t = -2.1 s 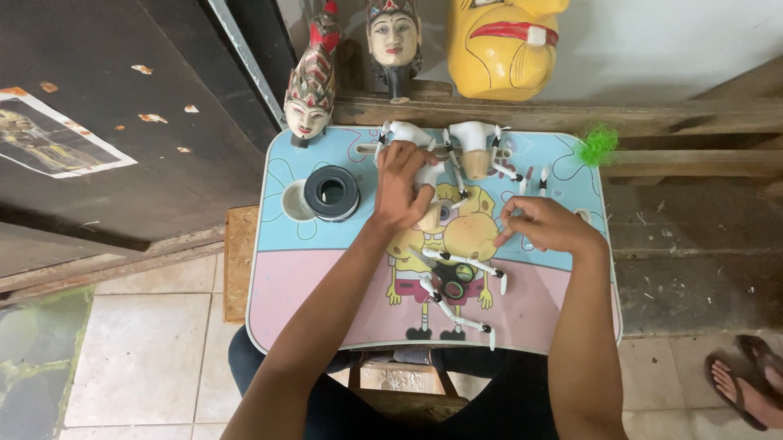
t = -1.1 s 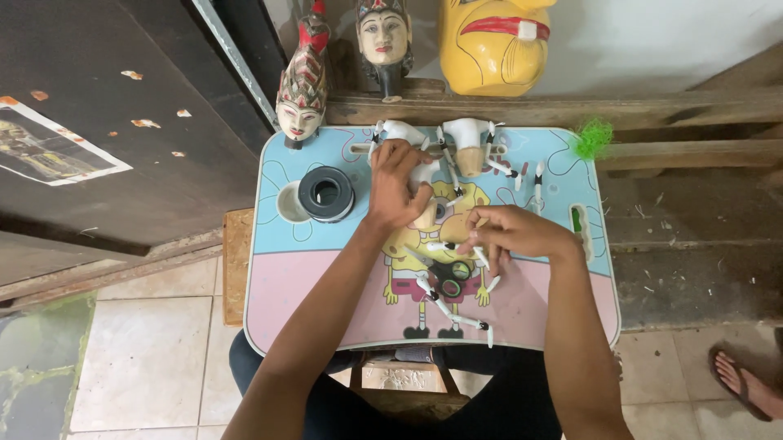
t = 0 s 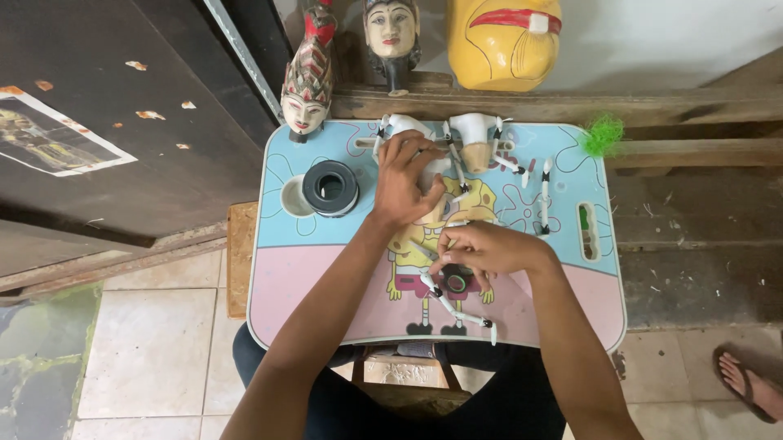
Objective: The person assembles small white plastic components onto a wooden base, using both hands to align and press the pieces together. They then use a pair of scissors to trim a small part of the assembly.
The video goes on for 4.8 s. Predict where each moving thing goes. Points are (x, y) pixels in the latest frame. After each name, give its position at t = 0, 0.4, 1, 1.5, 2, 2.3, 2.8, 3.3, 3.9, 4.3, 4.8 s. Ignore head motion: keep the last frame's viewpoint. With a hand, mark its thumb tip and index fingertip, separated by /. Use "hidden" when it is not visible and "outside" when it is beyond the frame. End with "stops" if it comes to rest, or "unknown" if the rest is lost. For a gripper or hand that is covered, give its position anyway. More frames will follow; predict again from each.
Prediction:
black and green scissors: (450, 271) (467, 248) stops
left hand: (439, 178)/(443, 160) (443, 174)/(450, 159) (458, 177)/(460, 166) (381, 134)/(404, 125) (375, 126)/(402, 124) (408, 131)/(422, 135) (422, 206)/(425, 195) (387, 214)/(402, 200) (413, 178)/(412, 173) (402, 182)/(405, 176) (407, 189)/(413, 180)
right hand: (447, 257)/(442, 261) (486, 189)/(483, 186) (489, 188)/(484, 181) (381, 199)/(379, 189) (382, 205)/(385, 194) (418, 184)/(419, 177) (470, 173)/(469, 173) (489, 170)/(491, 170) (504, 165)/(505, 158) (510, 164)/(514, 150) (504, 163)/(508, 151)

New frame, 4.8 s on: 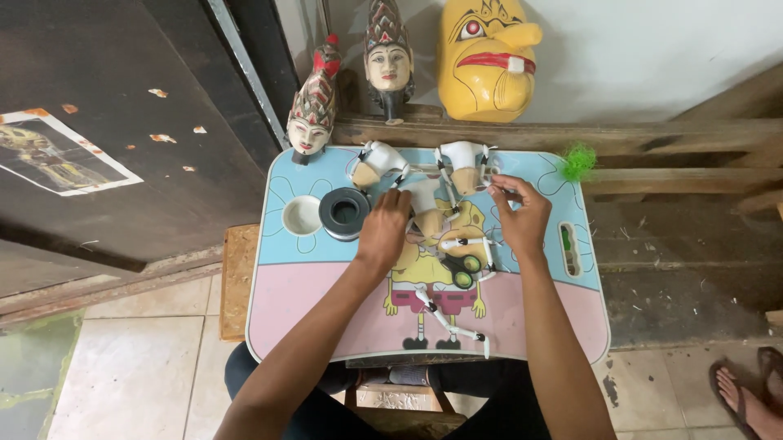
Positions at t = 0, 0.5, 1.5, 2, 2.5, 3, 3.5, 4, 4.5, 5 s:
black and green scissors: (458, 266) (458, 266) (458, 266) (458, 266) (458, 266) (458, 266) (455, 266) (465, 256) (429, 231) (418, 225)
left hand: (400, 212)/(406, 204) (392, 201)/(399, 194) (389, 188)/(390, 187) (389, 189)/(391, 185) (388, 188)/(391, 185) (391, 191)/(393, 188) (391, 191)/(393, 188) (392, 191)/(395, 187) (397, 194)/(399, 191) (401, 196)/(404, 193)
right hand: (490, 188)/(493, 177) (497, 189)/(501, 178) (500, 187)/(503, 175) (501, 187)/(505, 177) (505, 187)/(508, 175) (511, 188)/(508, 174) (459, 277)/(449, 258) (482, 277)/(462, 245) (432, 236)/(434, 201) (416, 229)/(422, 185)

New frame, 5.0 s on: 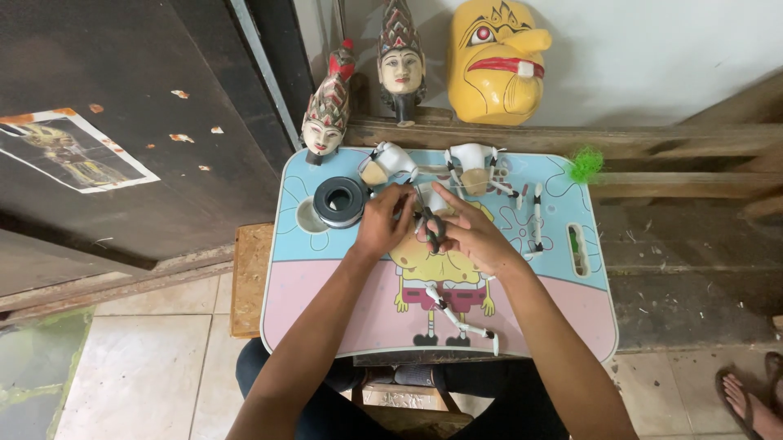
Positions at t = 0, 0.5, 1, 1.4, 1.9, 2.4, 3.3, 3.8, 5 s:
black and green scissors: (431, 224) (430, 220) (428, 219) (430, 218) (432, 219) (443, 219) (453, 196) (488, 190) (524, 190)
left hand: (414, 195)/(416, 193) (417, 198)/(420, 195) (416, 196)/(419, 193) (416, 197)/(421, 195) (415, 198)/(419, 194) (412, 194)/(417, 193) (423, 202)/(429, 206) (421, 201)/(427, 203) (416, 203)/(415, 202)
right hand: (429, 227)/(434, 185) (429, 227)/(425, 196) (428, 227)/(420, 201) (432, 230)/(424, 205) (430, 233)/(422, 205) (439, 238)/(432, 211) (432, 206)/(442, 187) (469, 198)/(481, 182) (511, 188)/(525, 180)

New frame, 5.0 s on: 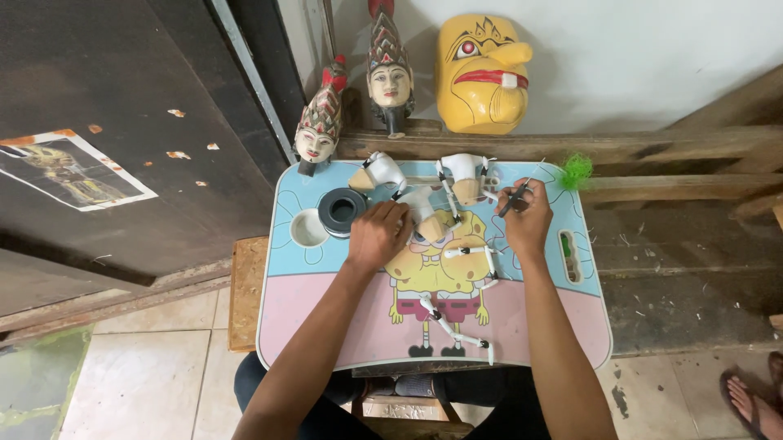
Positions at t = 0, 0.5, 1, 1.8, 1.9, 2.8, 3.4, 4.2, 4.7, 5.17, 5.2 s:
black and green scissors: (515, 198) (512, 194) (485, 234) (424, 235) (422, 234) (423, 233) (422, 230) (453, 204) (448, 205) (498, 192) (501, 191)
right hand: (502, 197)/(515, 188) (498, 198)/(510, 184) (469, 233)/(466, 217) (408, 234)/(413, 196) (408, 234)/(414, 199) (408, 243)/(409, 244) (408, 245)/(410, 240) (425, 211)/(437, 201) (427, 213)/(435, 204) (477, 196)/(484, 191) (482, 194)/(489, 189)

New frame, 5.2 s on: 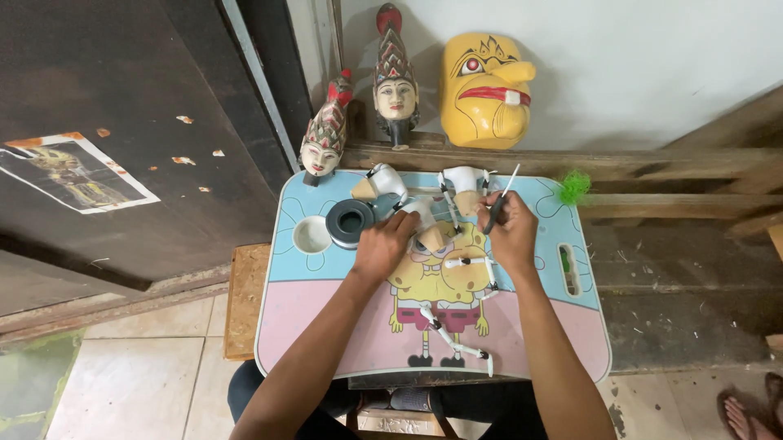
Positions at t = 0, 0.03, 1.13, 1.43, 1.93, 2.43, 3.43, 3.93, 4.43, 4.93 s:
black and green scissors: (499, 205) (503, 205) (512, 202) (508, 201) (507, 202) (496, 204) (483, 210) (457, 208) (505, 207) (501, 211)
left hand: (409, 222)/(413, 224) (409, 222)/(414, 223) (409, 217)/(409, 213) (409, 216)/(410, 212) (407, 214)/(407, 210) (407, 227)/(404, 230) (442, 235)/(430, 198) (452, 241)/(447, 224) (418, 216)/(421, 201) (432, 222)/(412, 201)
right hand: (479, 209)/(486, 204) (483, 207)/(490, 202) (492, 205)/(501, 203) (491, 204)/(500, 202) (489, 205)/(497, 202) (482, 208)/(488, 201) (456, 220)/(495, 200) (452, 236)/(465, 209) (511, 223)/(509, 216) (509, 233)/(503, 227)

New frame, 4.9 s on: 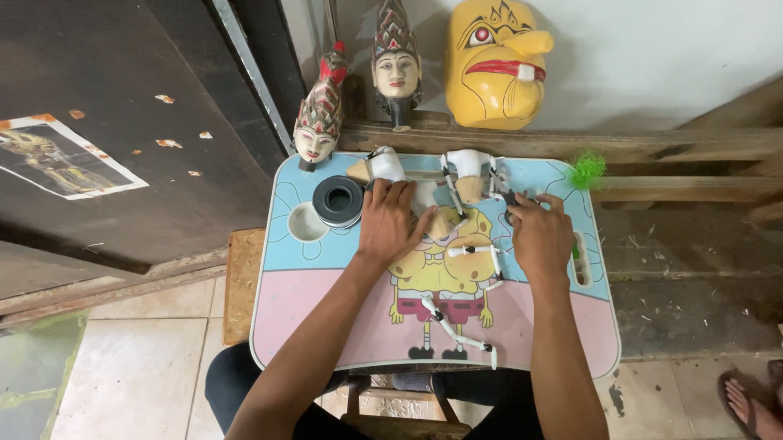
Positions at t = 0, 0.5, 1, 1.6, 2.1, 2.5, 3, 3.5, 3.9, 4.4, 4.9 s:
white and wood puppet torso: (432, 213) (433, 216) (433, 214) (416, 195) (422, 198) (429, 200) (429, 199) (437, 200) (438, 200) (437, 196) (437, 193)
left hand: (435, 209)/(414, 187) (427, 204)/(417, 186) (412, 197)/(417, 187) (415, 216)/(430, 205) (413, 215)/(430, 201) (426, 216)/(436, 198) (439, 215)/(445, 201) (454, 217)/(454, 209) (454, 219)/(455, 212) (447, 212)/(445, 208) (450, 214)/(447, 210)
right hand: (517, 221)/(511, 214) (497, 229)/(489, 221) (487, 241)/(489, 235) (481, 234)/(481, 233) (487, 211)/(492, 204) (487, 206)/(479, 204) (476, 204)/(472, 196) (459, 215)/(462, 203) (454, 216)/(458, 203) (479, 205)/(480, 197) (450, 211)/(448, 206)

